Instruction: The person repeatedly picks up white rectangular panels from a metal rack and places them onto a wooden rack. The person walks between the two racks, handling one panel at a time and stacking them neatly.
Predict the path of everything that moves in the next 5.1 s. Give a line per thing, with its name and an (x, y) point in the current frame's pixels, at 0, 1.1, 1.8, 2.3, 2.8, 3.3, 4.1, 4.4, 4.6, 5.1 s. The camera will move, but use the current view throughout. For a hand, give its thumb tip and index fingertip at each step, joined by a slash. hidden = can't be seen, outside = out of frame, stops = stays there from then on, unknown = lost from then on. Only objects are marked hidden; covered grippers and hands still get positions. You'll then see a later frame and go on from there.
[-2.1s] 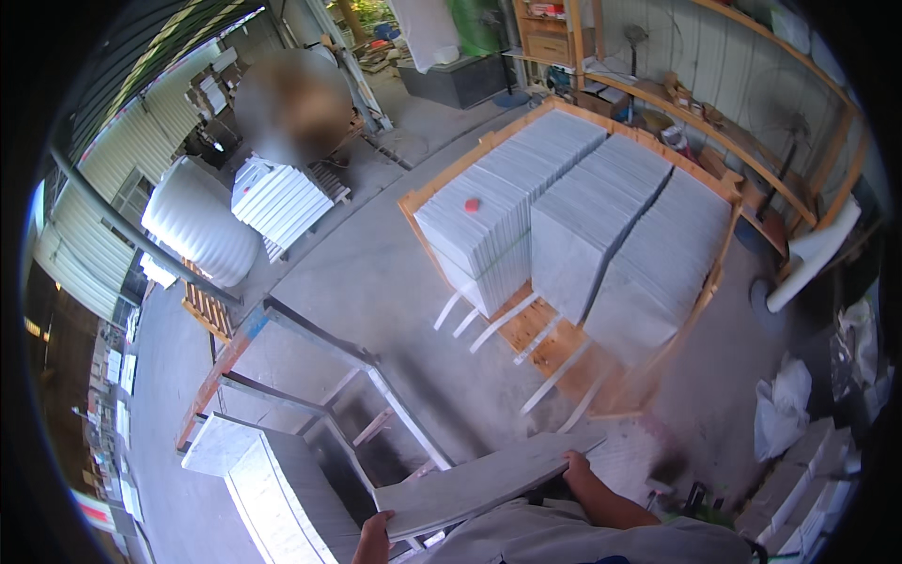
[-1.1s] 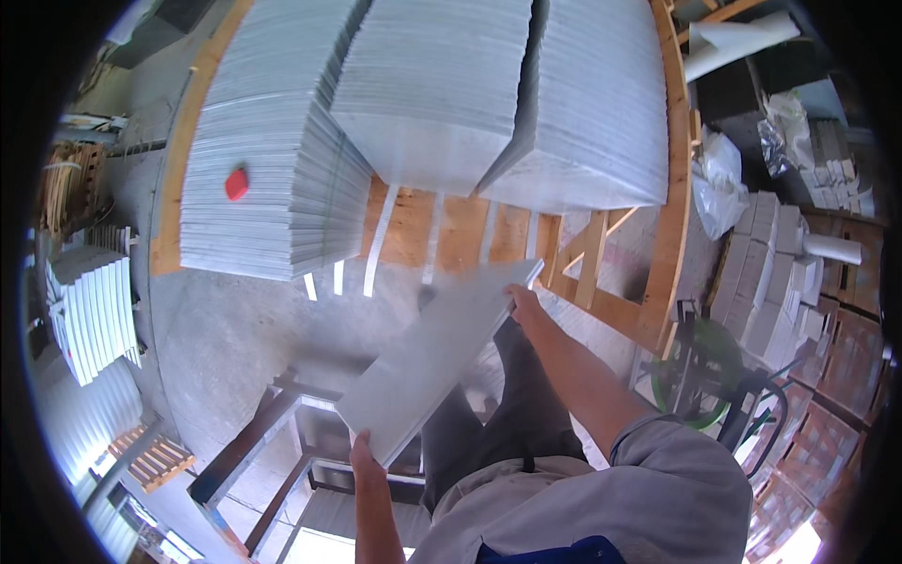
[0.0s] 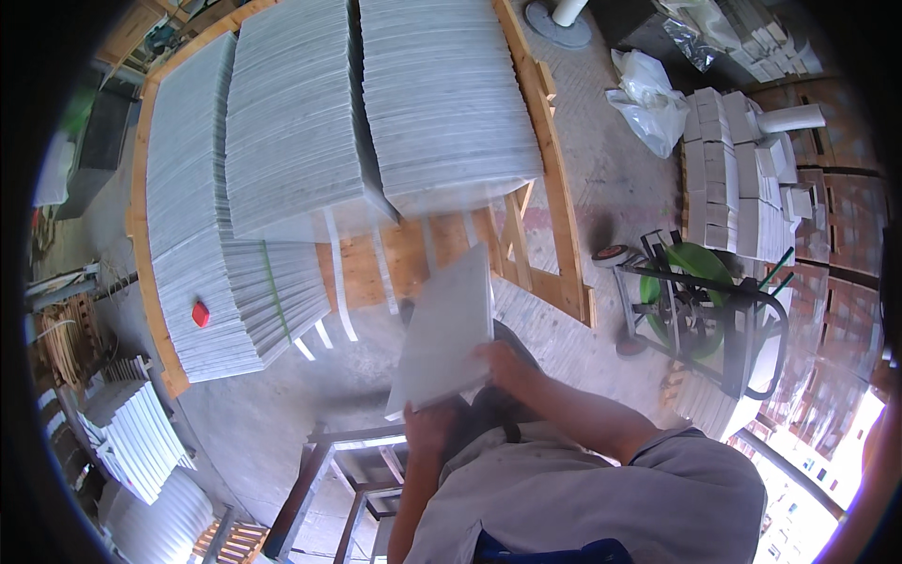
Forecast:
white rectangular stone panel: (447, 333) (466, 308) (466, 256) (469, 248) (465, 226) (457, 206) stops
left hand: (407, 402)/(427, 394) (405, 357)/(413, 352) (404, 288)/(409, 285) (412, 262)/(418, 266) (380, 248)/(408, 246) (387, 307)/(399, 308) (340, 376)/(346, 376) (357, 405)/(363, 404) (400, 418)/(407, 416) (466, 446)/(468, 440)
right hand: (477, 362)/(471, 355) (505, 312)/(506, 311) (519, 260)/(520, 253) (525, 245)/(523, 237) (528, 207)/(518, 197) (511, 221)/(504, 221) (557, 296)/(555, 284) (563, 302)/(565, 301) (556, 307)/(560, 305) (546, 296)/(549, 290)

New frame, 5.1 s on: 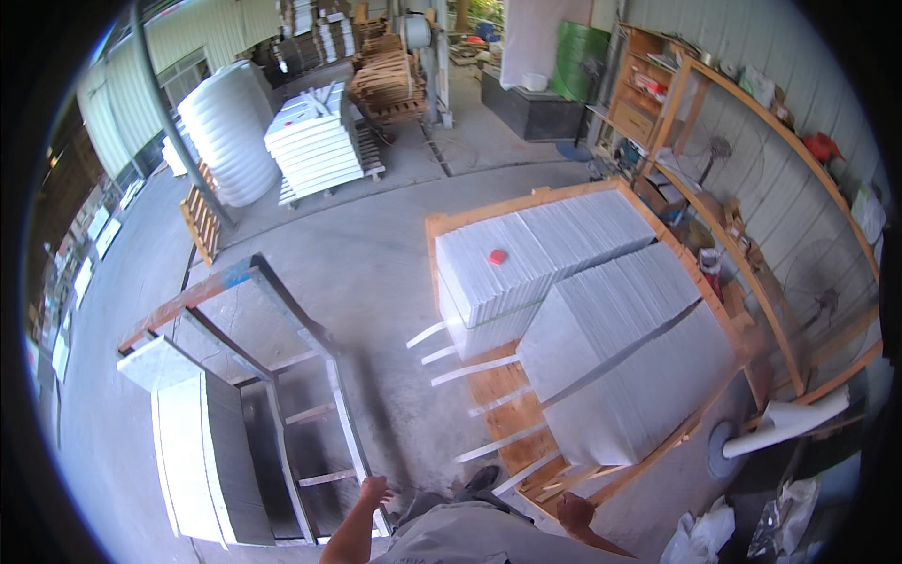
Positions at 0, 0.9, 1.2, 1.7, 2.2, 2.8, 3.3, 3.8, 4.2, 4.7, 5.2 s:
left hand: (386, 481)/(388, 483) outside outside outside outside outside outside outside outside outside (161, 557)/(165, 557)
right hand: (564, 500)/(566, 501) (572, 486)/(575, 486) (571, 486)/(574, 485) (503, 501)/(507, 500) outside (343, 547)/(346, 546) (255, 542)/(259, 544) outside (249, 563)/(253, 562) (198, 533)/(202, 533) (192, 553)/(194, 556)

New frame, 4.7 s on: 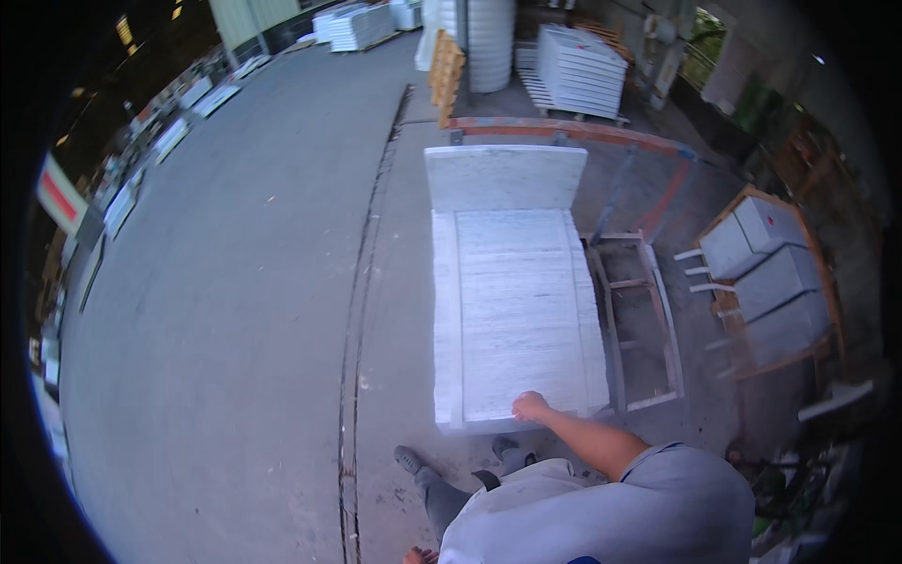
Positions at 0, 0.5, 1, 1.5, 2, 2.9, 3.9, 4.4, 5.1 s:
white rectangular stone panel: (505, 178) (505, 178) (505, 178) (505, 178) (505, 178) (505, 178) (513, 184) (511, 203) (510, 210)
left hand: (413, 539)/(420, 539) (330, 478)/(330, 476) (316, 393)/(323, 398) (318, 325)/(322, 331) (362, 240)/(365, 248) (407, 168)/(412, 189) (431, 190)/(439, 191) (423, 209)/(431, 212) (432, 202)/(439, 211)
right hand: (515, 411)/(516, 411) (484, 451)/(482, 458) (476, 440)/(472, 446) (468, 351)/(469, 354) (452, 382)/(449, 386) (484, 353)/(481, 355) (552, 187)/(552, 196) (576, 175)/(587, 197) (579, 194)/(585, 207)

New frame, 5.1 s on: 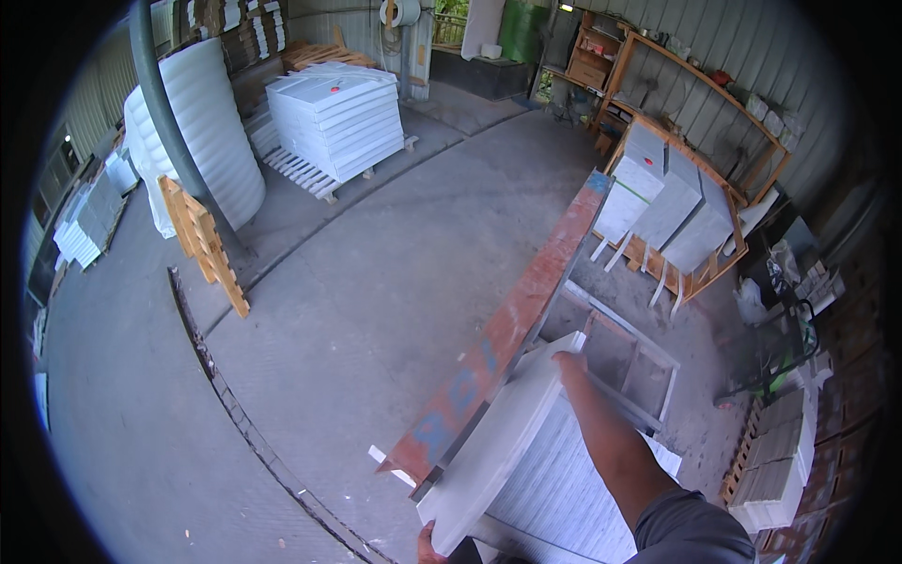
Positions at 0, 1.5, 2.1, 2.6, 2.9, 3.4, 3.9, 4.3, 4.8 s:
white rectangular stone panel: (498, 437) outside outside outside outside (739, 526) (756, 448) (761, 386) (750, 338)
left hand: (432, 523)/(442, 516) outside outside outside (691, 562)/outside (733, 491)/(730, 494) (747, 418)/(744, 422) (757, 353)/(752, 359) (747, 313)/(743, 319)
right hand: (554, 354)/(564, 359) outside outside outside outside outside (762, 488)/(759, 488) (773, 422)/(771, 423) (763, 359)/(762, 361)

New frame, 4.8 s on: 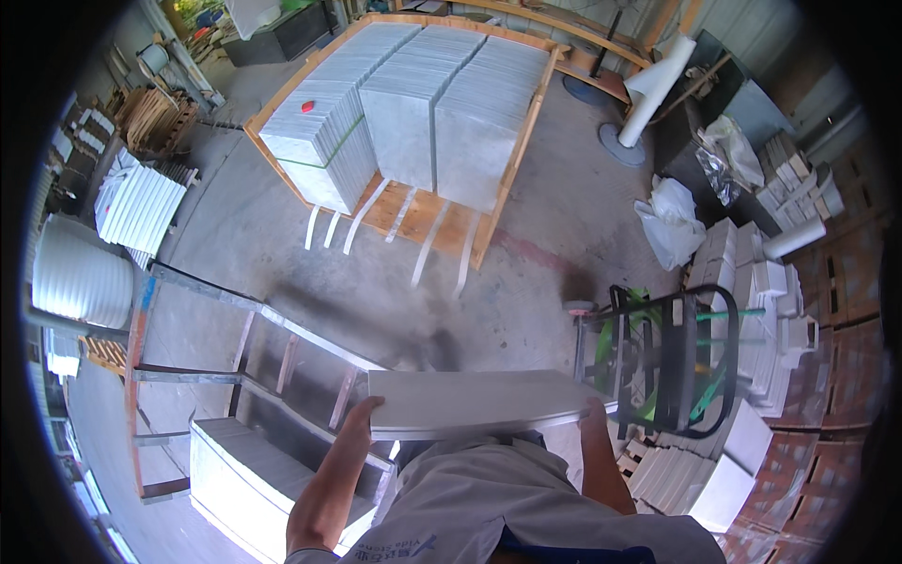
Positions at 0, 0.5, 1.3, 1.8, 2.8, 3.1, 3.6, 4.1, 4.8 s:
white rectangular stone panel: (479, 400) (432, 320) (377, 237) (332, 216) (344, 192) (359, 182) (398, 192) (398, 194) (396, 244)
left hand: (379, 400)/(389, 400) (333, 296)/(342, 302) (294, 224)/(299, 238) (265, 225)/(273, 235) (295, 209)/(301, 218) (334, 203)/(331, 206) (337, 202)/(349, 211) (348, 202)/(358, 210) (360, 236)/(363, 243)
right hand: (589, 398)/(590, 398) (543, 346)/(551, 338) (469, 243)/(474, 251) (403, 206)/(404, 209) (327, 192)/(328, 199) (367, 181)/(365, 188) (429, 191)/(421, 199) (430, 184)/(423, 193) (433, 224)/(442, 235)

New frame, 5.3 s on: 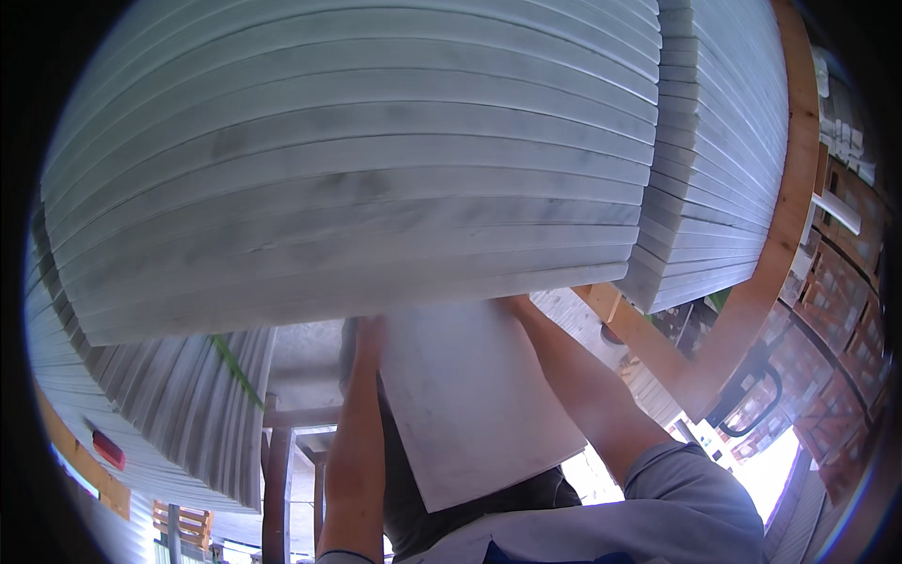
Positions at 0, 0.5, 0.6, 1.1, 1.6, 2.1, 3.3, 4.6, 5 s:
white rectangular stone panel: (471, 388) (470, 394) (469, 392) (469, 377) (464, 358) (462, 371) (443, 380) (368, 316) (360, 308)
left hand: (383, 319)/(374, 312) (384, 316)/(368, 306) (385, 316)/(371, 307) (386, 319)/(374, 308) (402, 386)/(411, 396) (406, 458)/(415, 446) (339, 457)/(344, 437) (228, 387)/(214, 363) (218, 380)/(200, 348)
right hand: (487, 274)/(493, 266) (486, 278)/(492, 269) (487, 278)/(491, 267) (488, 278)/(493, 268) (527, 333)/(530, 343) (557, 360)/(553, 363) (520, 370)/(503, 365) (468, 345)/(464, 315) (485, 302)/(457, 283)

